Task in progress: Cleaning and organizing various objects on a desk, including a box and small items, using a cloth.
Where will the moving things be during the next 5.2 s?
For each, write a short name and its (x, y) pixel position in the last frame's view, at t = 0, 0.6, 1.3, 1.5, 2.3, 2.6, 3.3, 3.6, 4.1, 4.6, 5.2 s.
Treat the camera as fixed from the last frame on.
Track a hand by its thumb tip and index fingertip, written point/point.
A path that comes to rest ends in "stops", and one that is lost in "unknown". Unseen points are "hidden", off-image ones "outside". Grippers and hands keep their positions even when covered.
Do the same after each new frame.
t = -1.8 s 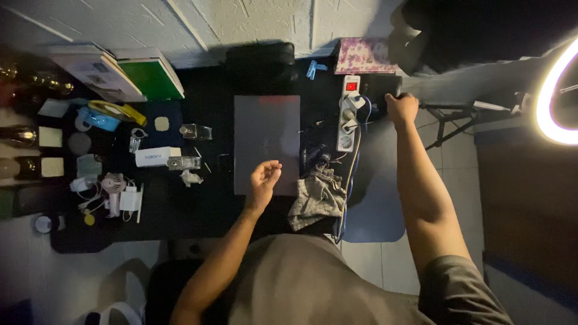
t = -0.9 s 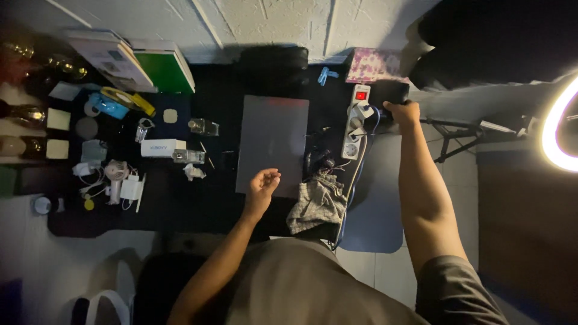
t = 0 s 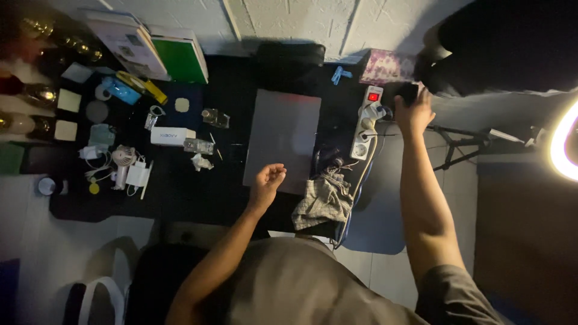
grey patterned cloth: (322, 200) (313, 209) (317, 193) (301, 194) (237, 186) (241, 182) (226, 173) (229, 175) (229, 175) (232, 177) (232, 180)
green book: (179, 58) (179, 58) (179, 58) (179, 58) (179, 58) (179, 58) (179, 58) (175, 49) (181, 53) (180, 30) (159, 86)
left hand: (284, 174)/(284, 166) (269, 167)/(269, 160) (225, 165)/(225, 159) (200, 157)/(201, 150) (153, 129)/(152, 124) (173, 101)/(164, 93) (176, 36)/(172, 19) (172, 30)/(169, 12) (175, 28)/(172, 17) (164, 29)/(154, 9) (111, 84)/(115, 77)
right hand: (391, 101)/(422, 88) (323, 195)/(330, 175) (329, 198)/(328, 185) (319, 194)/(322, 188) (259, 191)/(262, 187) (262, 192)/(272, 184) (244, 194)/(262, 174) (245, 193)/(264, 173) (249, 192)/(268, 173) (252, 192)/(274, 177) (260, 187)/(277, 174)

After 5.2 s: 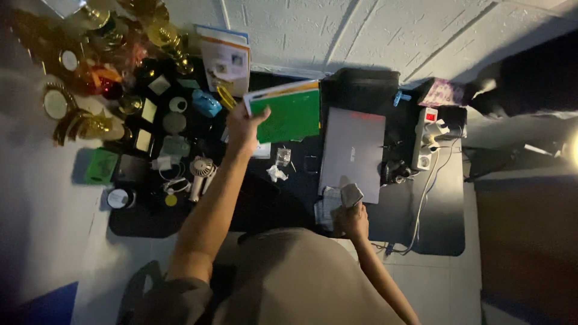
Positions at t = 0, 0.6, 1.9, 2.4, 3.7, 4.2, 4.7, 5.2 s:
grey patterned cloth: (338, 203) (354, 229) (354, 229) (338, 225) (354, 182) (382, 195) (389, 207) (406, 177)
pink DIY notebook: hidden (355, 172) (335, 182) (331, 181) (337, 176) (386, 189) (380, 186) (370, 203)
green book: (286, 114) (319, 176) hidden hidden hidden hidden hidden hidden
left hand: (269, 110)/(264, 104) (301, 174)/(309, 171) (316, 181)/(348, 164) (315, 183)/(340, 162) (317, 176)/(337, 164) (360, 176)/(379, 172) (358, 171)/(386, 184) (356, 186)/(375, 195)
right hand: (340, 211)/(355, 199) (385, 188)/(375, 178) (344, 226)/(352, 202) (345, 216)/(359, 195) (339, 202)/(342, 175) (360, 212)/(365, 186) (371, 216)/(381, 199) (404, 188)/(406, 179)

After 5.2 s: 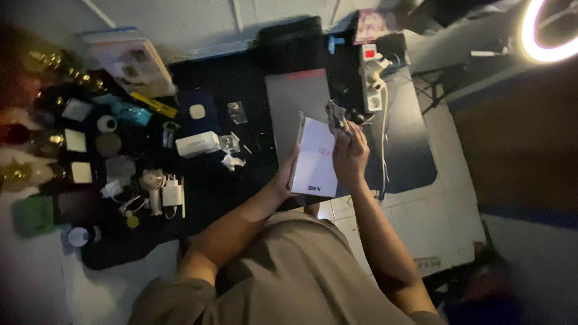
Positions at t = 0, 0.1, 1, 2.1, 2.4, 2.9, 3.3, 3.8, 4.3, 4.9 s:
grey patterned cloth: (338, 119) (340, 126) (183, 67) (214, 85) (239, 93) (248, 116) (257, 133) (260, 107) (265, 173) (320, 198)
pink DIY notebook: (317, 157) (303, 158) (178, 186) (181, 192) (191, 193) (195, 191) (187, 187) (192, 195) (187, 188) (185, 181)
clear glass perfume bottle: (237, 112) (237, 112) (237, 112) (237, 112) (237, 112) (240, 125) (239, 131) stops
black plug adapter: (265, 142) (265, 142) (265, 142) (265, 142) (265, 142) (265, 142) (260, 165) (251, 183) (249, 181) (239, 175)
left hand: (296, 145)/(321, 148) (276, 146)/(307, 144) (145, 201)/(185, 171) (153, 209)/(190, 180) (162, 210)/(193, 187) (164, 208)/(192, 188) (150, 200)/(193, 176) (157, 206)/(191, 189) (152, 191)/(197, 175) (148, 182)/(202, 166)
right hand: (343, 131)/(344, 121) (343, 136)/(340, 128) (190, 68)/(187, 63) (224, 84)/(222, 79) (244, 99)/(246, 90) (258, 127)/(254, 119) (254, 137)/(259, 137) (265, 124)/(263, 120) (261, 157)/(272, 150) (324, 188)/(324, 187)

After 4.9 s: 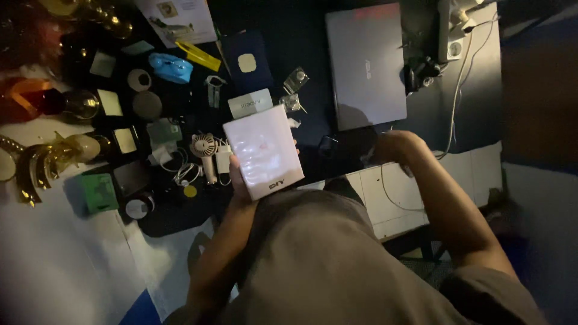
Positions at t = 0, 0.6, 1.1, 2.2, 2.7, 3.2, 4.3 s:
grey patterned cloth: (375, 155) (336, 154) (314, 144) (318, 123) (374, 142) (433, 184) (423, 123)
pink DIY notebook: (264, 152) (264, 155) (256, 154) (278, 144) (282, 147) (296, 145) (368, 149)
black plug adapter: (328, 146) hidden hidden (305, 102) (311, 102) stops
left hand: (228, 156)/(276, 131) (230, 161)/(276, 133) (220, 164)/(257, 139) (242, 149)/(282, 126) (248, 153)/(293, 125) (263, 148)/(308, 125) (338, 158)/(374, 122)
right hand: (382, 145)/(380, 143) (333, 146)/(336, 135) (310, 131)/(319, 131) (314, 138)/(308, 122) (375, 147)/(380, 149) (402, 168)/(403, 165) (420, 143)/(416, 124)

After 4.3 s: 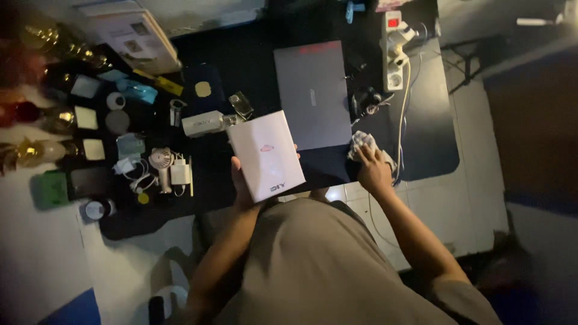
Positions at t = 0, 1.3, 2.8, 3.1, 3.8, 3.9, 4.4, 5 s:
grey patterned cloth: (365, 147) (301, 138) (324, 151) (353, 141) (346, 155) (338, 159) (325, 134) (283, 130)
pink DIY notebook: (266, 155) (291, 130) (303, 145) (329, 133) (320, 132) (311, 135) (284, 136) (276, 120)
green book: hidden hidden (213, 167) (239, 165) (216, 191) stops
left hand: (231, 159)/(277, 134) (267, 141)/(288, 135) (281, 159)/(274, 143) (284, 177)/(274, 143) (287, 155)/(276, 132) (277, 142)/(283, 125) (268, 133)/(288, 128) (236, 125)/(279, 116)
right hand: (365, 166)/(358, 148) (298, 163)/(286, 146) (319, 149)/(316, 143) (346, 142)/(343, 133) (341, 145)/(338, 133) (334, 148)/(331, 136) (320, 141)/(322, 130) (274, 161)/(265, 140)

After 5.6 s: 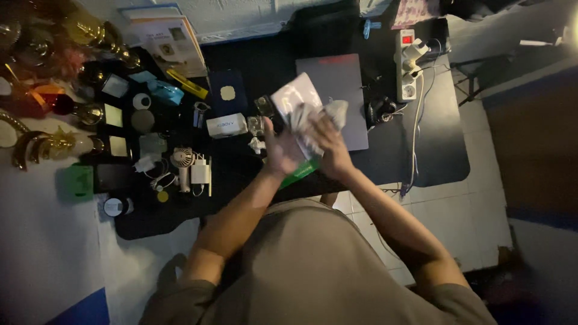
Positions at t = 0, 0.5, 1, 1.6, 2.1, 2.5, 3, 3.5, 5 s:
grey patterned cloth: (318, 125) (324, 123) (319, 132) (315, 131) (310, 136) (314, 110) (297, 102) (269, 101) (338, 162)
pink DIY notebook: (300, 108) (299, 106) (301, 102) (281, 98) (291, 124) (301, 144) (293, 146) (269, 148) (234, 129)
left hand: (262, 121)/(304, 111) (257, 115)/(305, 106) (259, 113)/(308, 108) (254, 112)/(287, 103) (298, 127)/(300, 109) (280, 129)/(305, 119) (269, 133)/(294, 122) (248, 135)/(269, 118) (204, 123)/(235, 98)
right hand: (306, 151)/(304, 130) (310, 153)/(312, 129) (307, 163)/(304, 139) (309, 164)/(301, 142) (311, 154)/(305, 144) (305, 133)/(300, 116) (290, 131)/(281, 116) (267, 132)/(255, 116) (350, 154)/(345, 151)

